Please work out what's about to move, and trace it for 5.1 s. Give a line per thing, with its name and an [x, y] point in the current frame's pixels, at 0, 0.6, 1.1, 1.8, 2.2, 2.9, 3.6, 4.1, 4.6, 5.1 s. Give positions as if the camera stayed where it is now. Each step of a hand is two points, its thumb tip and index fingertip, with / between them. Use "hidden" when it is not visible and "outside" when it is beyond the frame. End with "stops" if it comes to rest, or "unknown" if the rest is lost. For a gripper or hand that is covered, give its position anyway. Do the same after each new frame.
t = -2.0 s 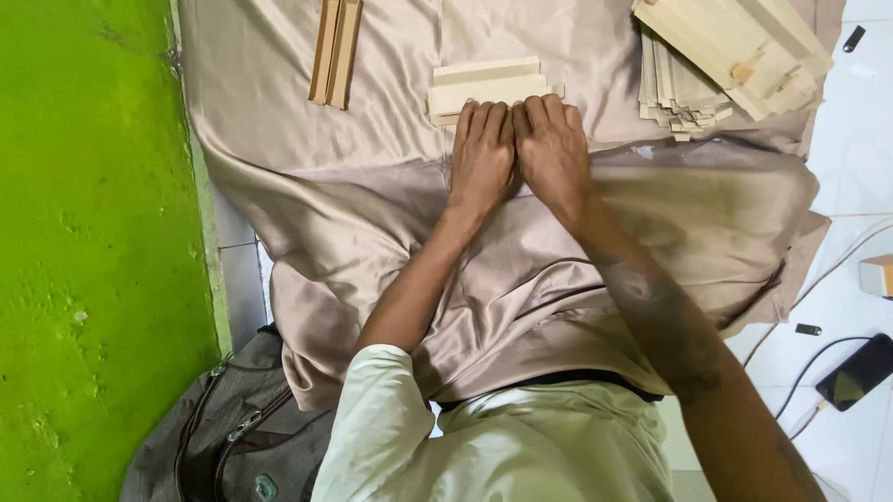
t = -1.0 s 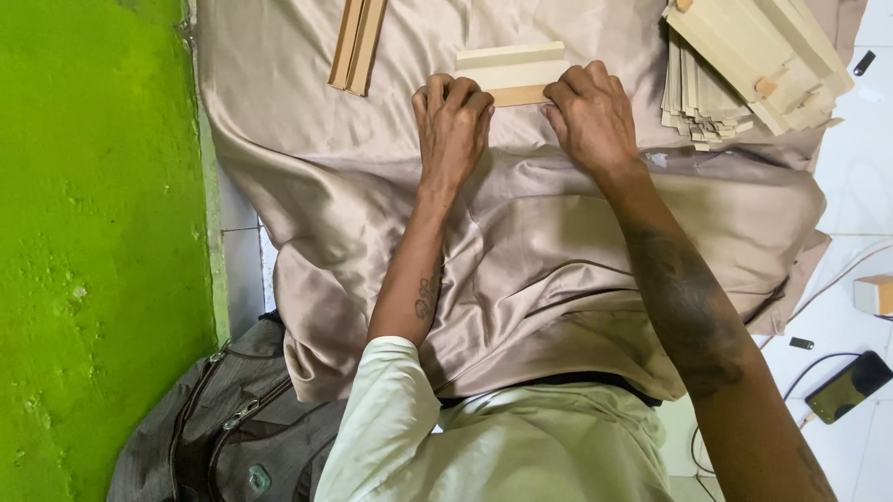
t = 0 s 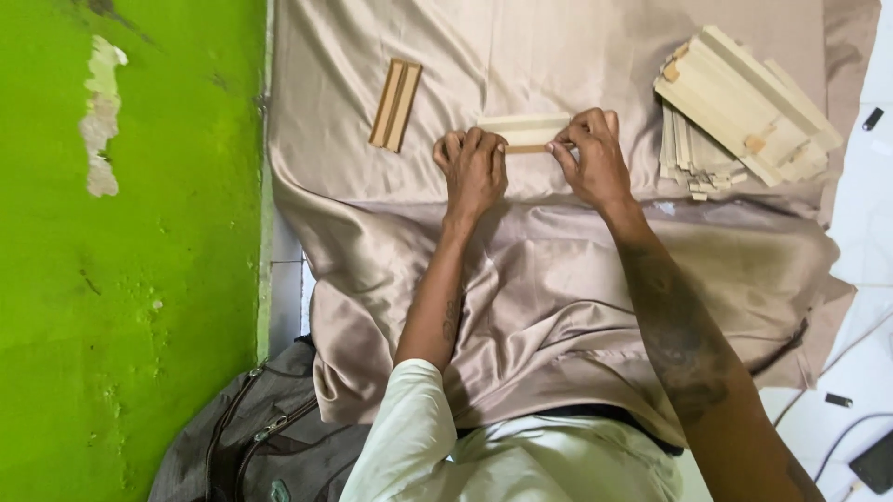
cream and tan cardboard box blank: [526, 134] [536, 141] [524, 133] [530, 130] [530, 130] [535, 133] [536, 139] [543, 143] [513, 139] [509, 133]
left hand: [498, 146]/[502, 147] [498, 150]/[502, 148] [491, 150]/[489, 150] [497, 141]/[489, 144] [498, 142]/[486, 145] [502, 146]/[500, 138] [542, 154]/[496, 114] [541, 161]/[536, 126] [508, 149]/[500, 141] [487, 157]/[494, 151]
right hand: [550, 144]/[559, 142] [560, 152]/[565, 150] [560, 144]/[571, 145] [562, 144]/[575, 142] [561, 148]/[575, 149] [555, 160]/[573, 156] [561, 168]/[567, 168] [570, 153]/[568, 152] [549, 162]/[544, 127] [536, 145]/[530, 121]

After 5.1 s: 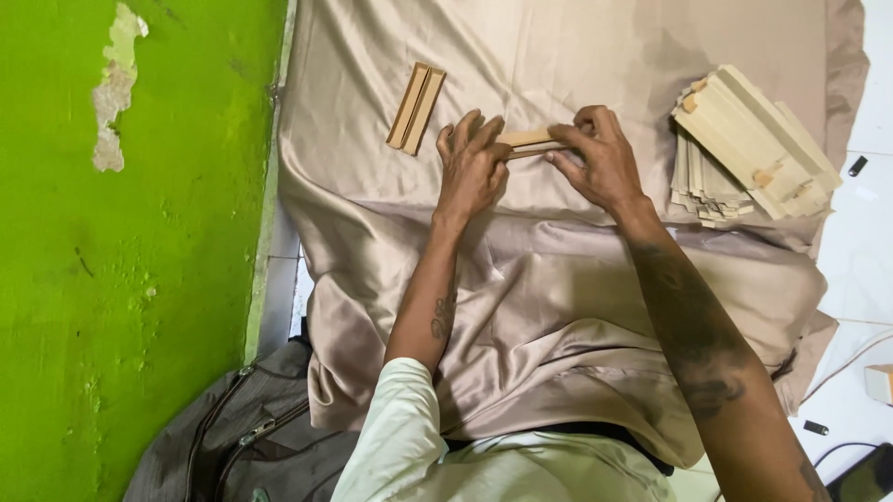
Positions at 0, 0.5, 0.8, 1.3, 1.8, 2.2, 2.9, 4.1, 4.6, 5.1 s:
cream and tan cardboard box blank: [526, 142] [532, 147] [534, 148] [537, 148] [534, 145] [534, 144] [534, 149] [537, 151] [536, 147] [536, 158]
left hand: [503, 165]/[509, 159] [507, 156]/[504, 152] [521, 168]/[515, 159] [510, 154]/[510, 151] [506, 154]/[508, 152] [514, 160]/[511, 154] [515, 165]/[516, 156] [507, 160]/[517, 147] [503, 161]/[499, 143] [526, 182]/[502, 170]
right hand: [552, 155]/[549, 131] [560, 154]/[561, 152] [549, 167]/[551, 156] [558, 155]/[572, 158] [556, 161]/[553, 156] [564, 158]/[557, 150] [550, 169]/[552, 162] [559, 160]/[560, 150] [559, 157]/[565, 141] [568, 149]/[567, 170]

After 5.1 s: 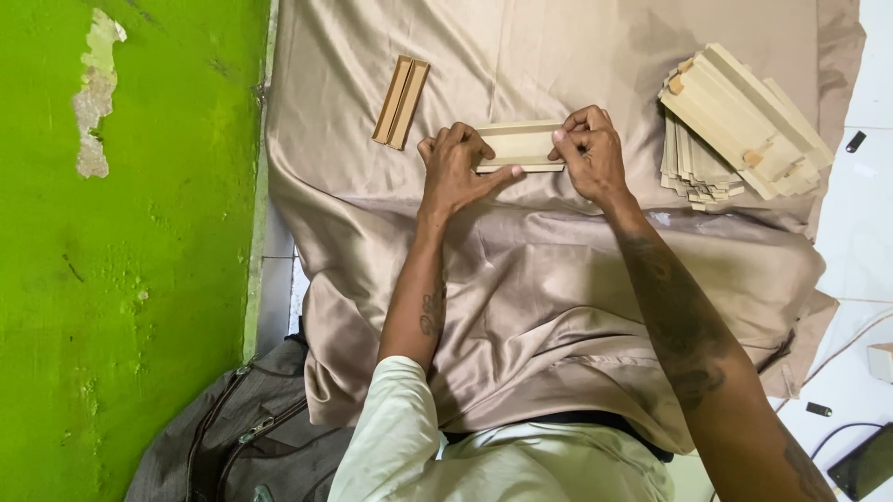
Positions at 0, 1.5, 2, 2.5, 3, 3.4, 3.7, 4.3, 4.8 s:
cream and tan cardboard box blank: [522, 146] [524, 161] [525, 167] [525, 167] [526, 168] [527, 162] [527, 138] stops
left hand: [512, 171]/[488, 160] [497, 162]/[492, 162] [503, 171]/[499, 145] [509, 179]/[513, 120] [505, 182]/[518, 125] [504, 164]/[519, 122] [522, 185]/[520, 139] [510, 180]/[518, 145] [517, 200]/[525, 142]
right hand: [554, 136]/[554, 157] [544, 157]/[554, 123] [548, 155]/[555, 131] [551, 161]/[542, 118] [552, 158]/[538, 128] [523, 186]/[539, 117] [537, 154]/[537, 151] [539, 182]/[534, 144] [536, 186]/[533, 145]

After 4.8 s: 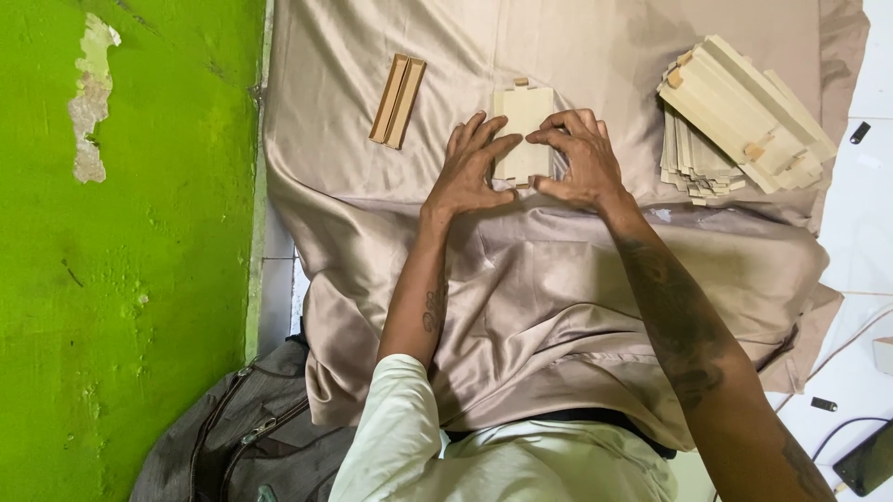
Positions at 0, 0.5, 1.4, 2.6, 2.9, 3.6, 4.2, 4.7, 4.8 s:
cream and tan cardboard box blank: [523, 134] [523, 132] [528, 138] [529, 152] [530, 152] [536, 149] [530, 139] stops
left hand: [515, 198]/[523, 140] [519, 172]/[519, 143] [519, 162]/[515, 123] [526, 173]/[509, 123] [527, 172]/[507, 122] [508, 144]/[494, 117] [472, 138]/[465, 142] [485, 136]/[479, 124] [493, 140]/[479, 123]
right hand: [535, 185]/[530, 143] [533, 182]/[530, 143] [536, 163]/[541, 121] [534, 179]/[532, 130] [535, 181]/[532, 131] [539, 154]/[553, 113] [569, 136]/[569, 109] [586, 133]/[574, 104] [584, 135]/[573, 103]

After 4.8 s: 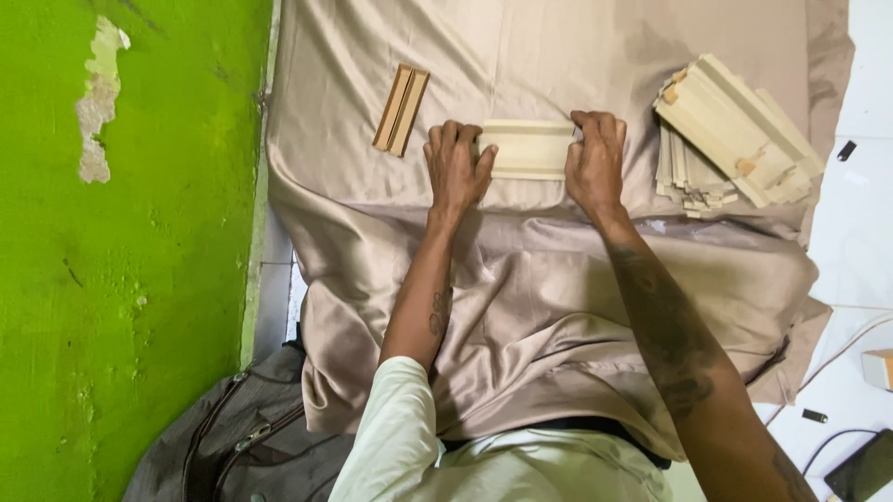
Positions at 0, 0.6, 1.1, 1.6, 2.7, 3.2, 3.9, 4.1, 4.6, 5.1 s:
left hand: [494, 151]/[481, 135] [495, 155]/[497, 152] [517, 162]/[520, 159] [520, 161]/[518, 163] [512, 152]/[516, 149] [497, 155]/[501, 149] [504, 151]/[506, 145] [511, 156]/[509, 150] [526, 163]/[521, 158] [500, 151]/[508, 143]
right hand: [582, 148]/[572, 117] [556, 150]/[548, 147] [532, 157]/[529, 156] [536, 157]/[533, 157] [550, 148]/[548, 146] [553, 149]/[555, 140] [552, 148]/[555, 146] [558, 142]/[559, 137] [550, 147]/[570, 125] [557, 145]/[552, 140]

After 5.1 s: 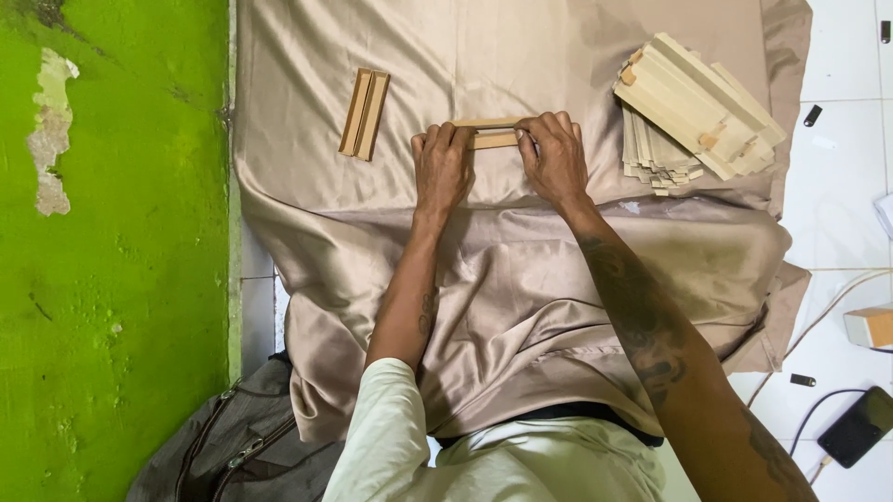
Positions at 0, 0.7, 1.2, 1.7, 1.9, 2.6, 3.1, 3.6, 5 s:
left hand: [465, 146]/[473, 137] [472, 147]/[473, 137] [471, 152]/[473, 144] [469, 138]/[469, 142] [468, 139]/[468, 141] [466, 141]/[470, 137] [474, 142]/[469, 145] [473, 143]/[470, 138] [483, 142]/[476, 145]

